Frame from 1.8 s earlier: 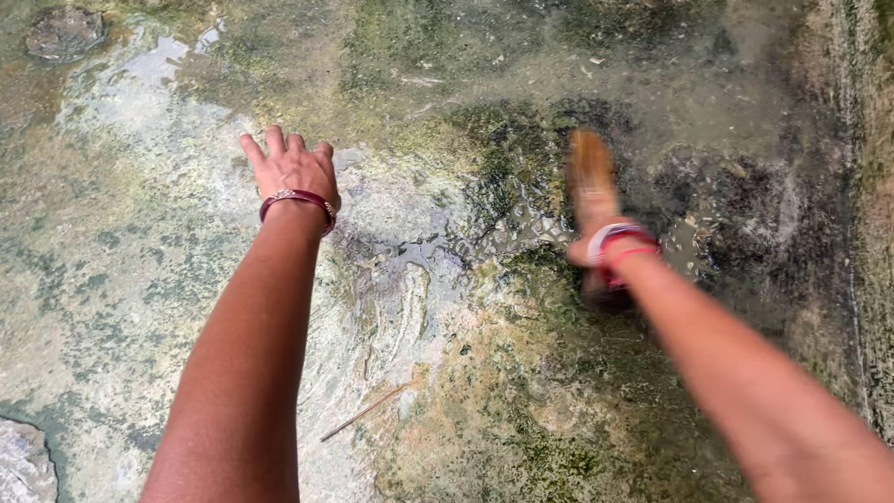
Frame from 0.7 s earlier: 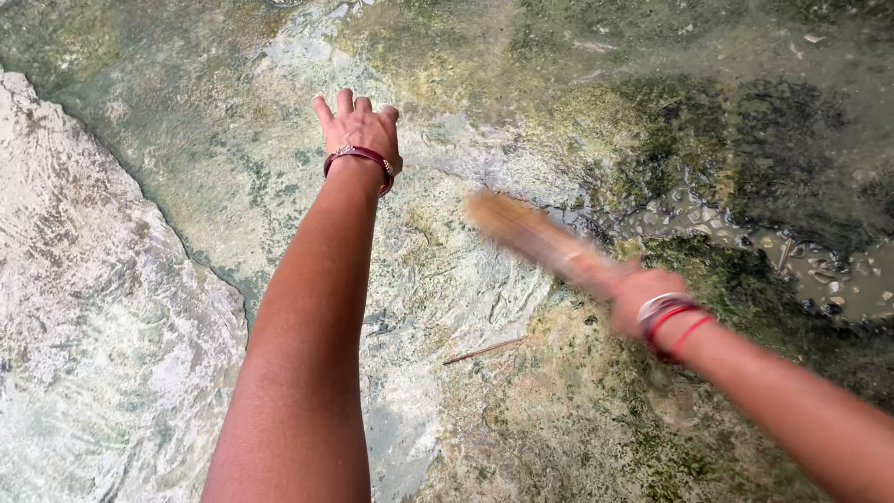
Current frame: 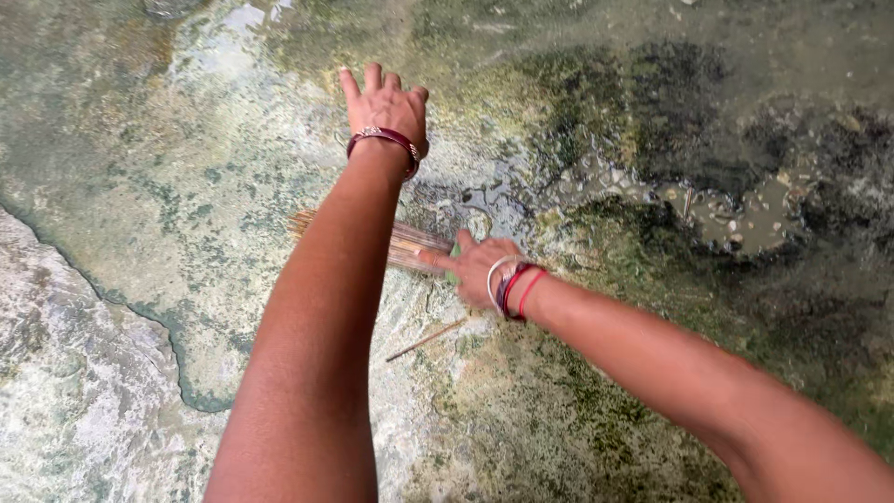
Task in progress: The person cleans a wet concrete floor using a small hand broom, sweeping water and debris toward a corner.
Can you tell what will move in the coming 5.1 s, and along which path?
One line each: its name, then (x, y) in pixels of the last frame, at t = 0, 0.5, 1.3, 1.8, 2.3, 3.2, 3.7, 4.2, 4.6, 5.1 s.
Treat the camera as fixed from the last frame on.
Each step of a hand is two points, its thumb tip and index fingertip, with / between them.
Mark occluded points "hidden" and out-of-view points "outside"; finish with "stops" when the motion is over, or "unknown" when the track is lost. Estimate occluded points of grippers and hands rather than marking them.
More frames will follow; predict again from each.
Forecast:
small straw hand broom: (413, 249) (641, 132) (685, 148) (756, 140) (640, 113) (555, 186) (673, 127) (620, 165) (605, 168) (498, 161)
left hand: (408, 123)/(413, 95) (402, 122)/(409, 94) (423, 133)/(433, 103) (468, 138)/(483, 111) (533, 141)/(549, 109) (537, 145)/(551, 116) (490, 128)/(501, 98) (484, 137)/(493, 111) (447, 147)/(453, 116) (379, 144)/(379, 104)
right hand: (471, 289)/(428, 249) (613, 197)/(641, 163) (650, 224)/(682, 174) (723, 217)/(756, 149) (650, 202)/(660, 150) (594, 255)/(586, 199) (687, 222)/(692, 145) (645, 252)/(645, 179) (643, 260)/(629, 181) (544, 233)/(517, 169)

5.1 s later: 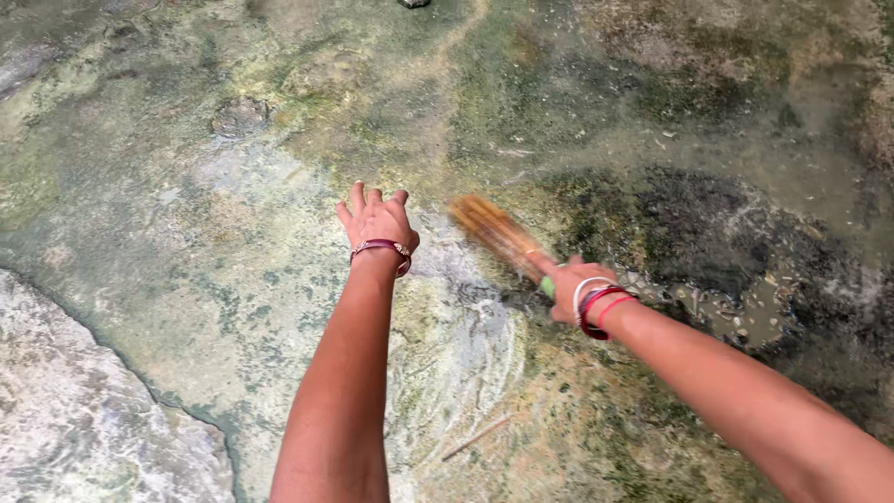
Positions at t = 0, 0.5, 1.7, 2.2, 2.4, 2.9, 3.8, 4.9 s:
small straw hand broom: (514, 246) (481, 237) (515, 173) (627, 130) (543, 167) (744, 128) (849, 189) (533, 175)
left hand: (407, 232)/(408, 198) (385, 244)/(378, 207) (489, 179)/(493, 144) (524, 158)/(534, 128) (544, 155)/(555, 124) (556, 144)/(571, 110) (573, 147)/(591, 121) (544, 157)/(559, 125)
right hand: (560, 313)/(531, 253) (529, 299)/(504, 243) (548, 217)/(552, 203) (612, 186)/(622, 169) (575, 211)/(575, 183) (694, 167)/(717, 165) (786, 240)/(832, 205) (555, 228)/(553, 203)

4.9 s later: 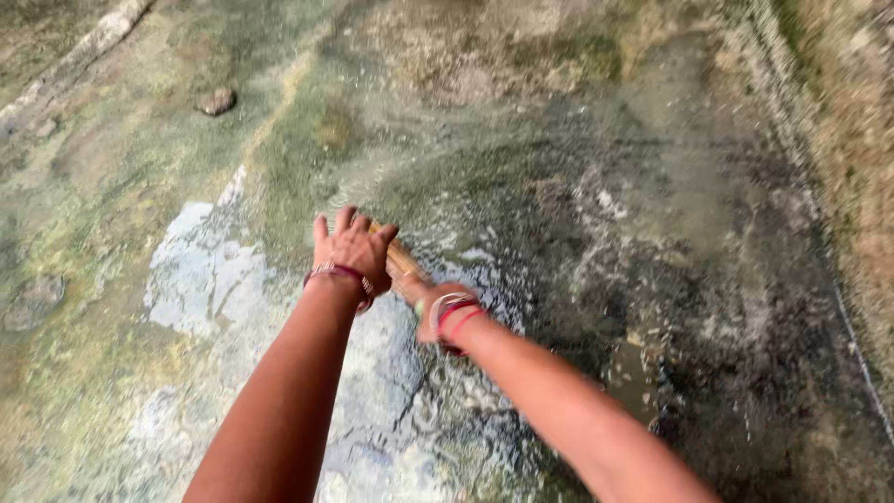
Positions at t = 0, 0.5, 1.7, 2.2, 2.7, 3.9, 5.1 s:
small straw hand broom: (404, 271) (545, 190) (560, 213) (439, 311) (580, 229) (397, 298) (284, 412)
left hand: (375, 269)/(390, 227) (385, 259)/(404, 215) (371, 285)/(385, 233) (400, 269)/(420, 219) (233, 340)/(245, 285) (145, 470)/(158, 417) (139, 469)/(134, 423)
right hand: (439, 325)/(437, 293) (539, 266)/(554, 246) (585, 286)/(597, 260) (494, 370)/(479, 323) (570, 297)/(578, 239) (423, 365)/(405, 301) (354, 472)/(309, 419)

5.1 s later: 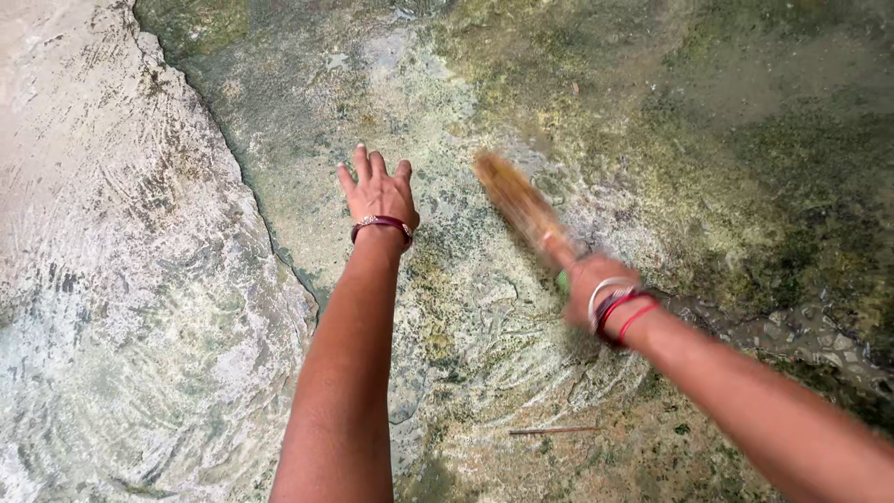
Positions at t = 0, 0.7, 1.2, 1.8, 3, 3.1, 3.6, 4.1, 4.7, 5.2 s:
small straw hand broom: (534, 224) (511, 233) (532, 179) (560, 173) (525, 219) (567, 187) (502, 275) (478, 356) (478, 343) (566, 211)
left hand: (397, 201)/(401, 160) (381, 205)/(384, 166) (404, 200)/(413, 156) (391, 203)/(401, 158) (378, 220)/(381, 179) (371, 218)/(376, 177) (339, 223)/(338, 179) (352, 221)/(357, 179) (366, 219)/(370, 176) (388, 215)/(396, 169)
right hand: (579, 311)/(550, 242) (562, 318)/(532, 249) (557, 269)/(548, 196) (573, 265)/(563, 191) (583, 294)/(552, 239) (597, 276)/(578, 206) (594, 331)/(535, 284) (598, 395)/(513, 351) (591, 411)/(516, 354) (617, 304)/(586, 231)

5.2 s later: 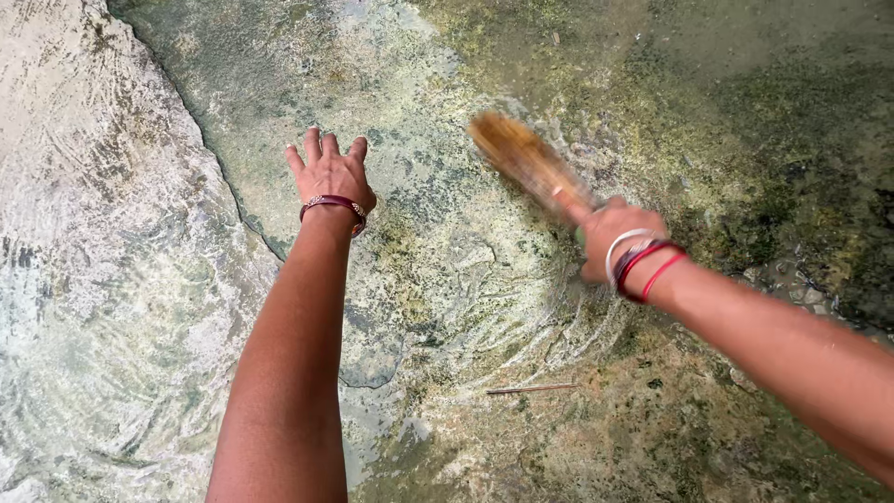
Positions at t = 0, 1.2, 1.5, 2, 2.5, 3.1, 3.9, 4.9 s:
small straw hand broom: (542, 176) (559, 157) (474, 242) (619, 142) (497, 193) (415, 280) (541, 172) outside
left hand: (358, 189)/(365, 139) (395, 175)/(404, 122) (392, 175)/(398, 122) (376, 179)/(382, 127) (390, 167)/(400, 124) (407, 158)/(415, 110) (484, 142)/(502, 80) outside
right hand: (596, 271)/(563, 196) (590, 250)/(573, 173) (551, 318)/(496, 260) (621, 248)/(623, 164) (560, 276)/(555, 210) (502, 332)/(439, 280) (598, 247)/(552, 180) outside

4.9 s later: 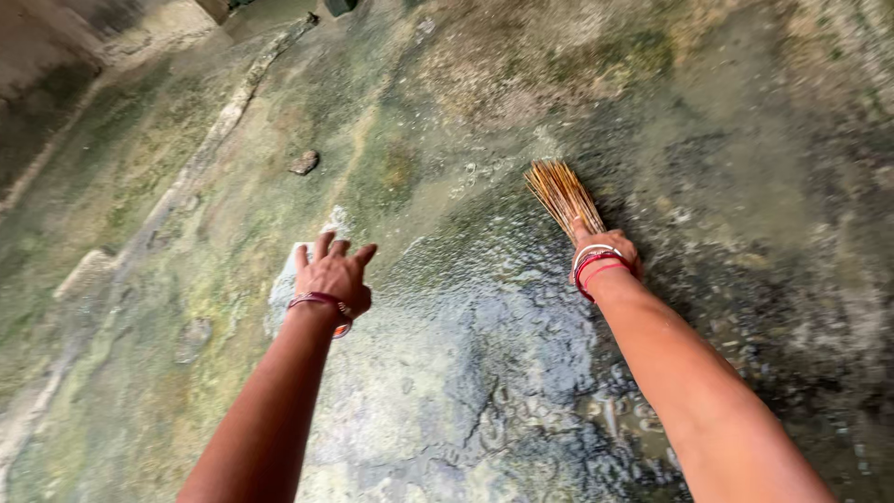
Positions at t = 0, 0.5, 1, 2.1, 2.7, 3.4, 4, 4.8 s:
small straw hand broom: (573, 210) (520, 314) (507, 345) (609, 214) (621, 230) (617, 237) (530, 304) (677, 209)
left hand: (360, 287)/(377, 244) (403, 272)/(427, 226) (423, 286)/(446, 235) (412, 292)/(433, 239) (421, 281)/(452, 233) (427, 283)/(457, 233) (436, 280)/(464, 232) (427, 277)/(459, 227)
right hand: (568, 288)/(580, 243) (569, 374)/(574, 354) (574, 411)/(566, 373) (610, 292)/(625, 272) (642, 307)/(656, 276) (647, 320)/(657, 291) (582, 377)/(590, 360) (691, 287)/(708, 257)

